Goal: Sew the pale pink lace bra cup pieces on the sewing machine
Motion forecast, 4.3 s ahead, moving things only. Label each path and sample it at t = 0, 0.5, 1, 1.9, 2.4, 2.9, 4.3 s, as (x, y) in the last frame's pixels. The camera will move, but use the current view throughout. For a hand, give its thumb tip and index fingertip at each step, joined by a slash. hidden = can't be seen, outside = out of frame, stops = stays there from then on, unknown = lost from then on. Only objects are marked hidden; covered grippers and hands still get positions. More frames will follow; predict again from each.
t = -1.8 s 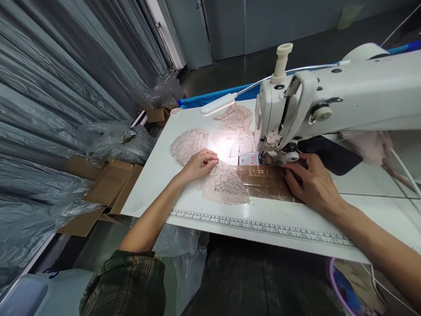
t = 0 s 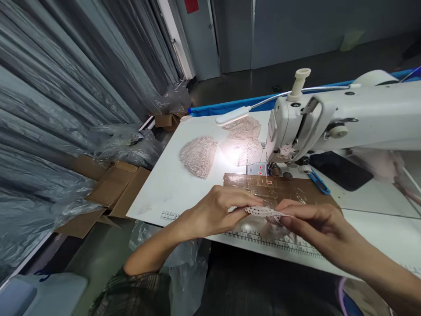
pale pink lace cup piece: (271, 219) (250, 191) (254, 191) (244, 187) stops
left hand: (250, 211)/(268, 208) (248, 168)/(241, 173) (258, 202)/(268, 176) (262, 189)/(265, 190) (261, 189)/(265, 188) (261, 188)/(265, 189) (264, 186)/(266, 177)
right hand: (277, 223)/(276, 238) (269, 179)/(272, 187) (274, 182)/(278, 182) (276, 186)/(264, 177) (276, 185)/(265, 176) (283, 186)/(269, 177) (276, 195)/(265, 188)

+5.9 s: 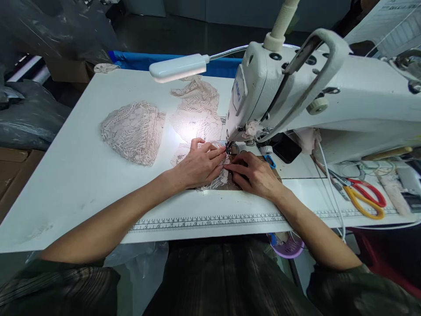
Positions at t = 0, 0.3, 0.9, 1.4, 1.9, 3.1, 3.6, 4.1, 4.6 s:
pale pink lace cup piece: (204, 167) (206, 165) (208, 158) (213, 157) (212, 155) (207, 155) (207, 151) (205, 148) (204, 147)
left hand: (223, 166)/(228, 158) (223, 165)/(228, 157) (224, 158)/(226, 153) (221, 157)/(224, 151) (226, 164)/(226, 166) (226, 178)/(226, 174) (224, 173)/(227, 167) (223, 170)/(225, 160) (224, 170)/(226, 156)
right hand: (234, 174)/(224, 167) (234, 172)/(225, 166) (236, 166)/(226, 159) (248, 158)/(241, 154) (247, 156)/(242, 158) (240, 168)/(226, 161) (237, 165)/(227, 157) (237, 167)/(227, 158) (239, 166)/(230, 156)

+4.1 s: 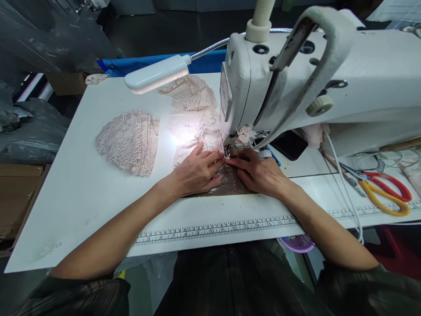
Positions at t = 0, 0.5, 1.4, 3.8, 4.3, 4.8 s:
pale pink lace cup piece: (201, 154) (200, 153) (197, 151) (210, 147) stops
pale pink lace cup piece: (193, 122) (193, 122) (193, 122) (187, 119) (184, 117) (205, 98)
left hand: (223, 176)/(225, 164) (223, 175)/(225, 159) (221, 169)/(224, 151) (191, 140)/(191, 145) (196, 134)/(190, 133) (213, 126)/(208, 120)
right hand: (237, 170)/(226, 160) (239, 169)/(230, 158) (251, 156)/(253, 159) unknown

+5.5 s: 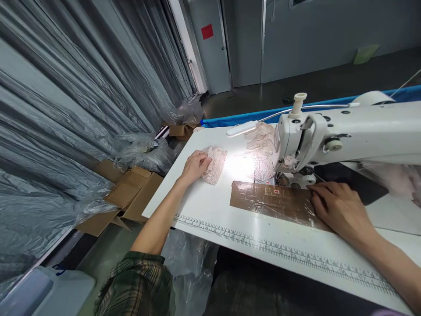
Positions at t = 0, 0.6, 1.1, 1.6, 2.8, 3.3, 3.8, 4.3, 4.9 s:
pale pink lace cup piece: (212, 164) (253, 202) (256, 205) (265, 227) (258, 208) (255, 200) (256, 193) (254, 189) (253, 192)
left hand: (211, 161)/(208, 167) (254, 179)/(249, 181) (260, 189)/(257, 191) (269, 210)/(267, 203) (275, 194)/(270, 193) (274, 182)/(271, 183) (273, 170)/(273, 173) (269, 205)/(268, 204) (273, 211)/(273, 212)
right hand: (314, 196)/(308, 190) (315, 194)/(307, 189) (313, 197)/(304, 195) (281, 237)/(276, 236) (274, 199)/(275, 203) (273, 202)/(277, 196) (277, 204)/(270, 196) (287, 203)/(270, 190) (282, 195)/(274, 187)

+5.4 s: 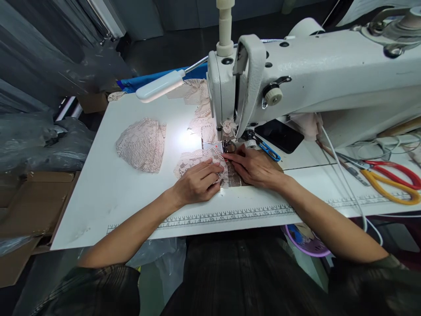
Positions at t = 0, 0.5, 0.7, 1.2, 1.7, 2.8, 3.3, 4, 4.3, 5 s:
left hand: (219, 182)/(221, 182) (219, 181)/(221, 181) (219, 181)/(221, 181) (223, 188)/(223, 182) (223, 185)/(223, 162) (222, 173)/(225, 163) (222, 169)/(225, 157) stops
right hand: (233, 164)/(223, 157) (238, 162)/(225, 155) (240, 162)/(226, 156) (237, 175)/(224, 173) (235, 176)/(223, 173) (235, 174)/(223, 172) (235, 171)/(224, 166) stops

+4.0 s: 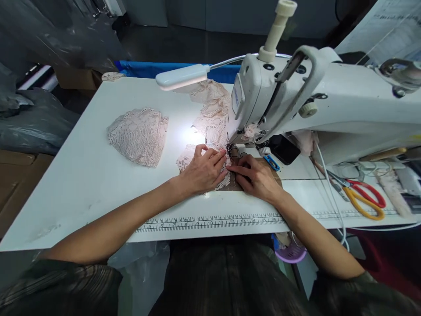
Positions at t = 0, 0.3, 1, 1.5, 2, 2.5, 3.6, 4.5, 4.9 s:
pale pink lace cup piece: (205, 168) (206, 169) (206, 166) (206, 163) (212, 163) (217, 159) (210, 157) stops
left hand: (228, 172)/(230, 161) (228, 173)/(227, 161) (227, 172)/(229, 162) (227, 165)/(229, 156) (222, 150)/(222, 143) (224, 170)/(226, 163) (218, 166)/(228, 159) (227, 173)/(227, 174) (226, 173)/(227, 174)
right hand: (238, 175)/(227, 169) (238, 176)/(226, 170) (237, 176)/(228, 168) (236, 169)/(229, 162) (243, 165)/(235, 158) (249, 164)/(242, 162) (240, 180)/(227, 175) (245, 173)/(232, 167) (248, 167)/(236, 161)

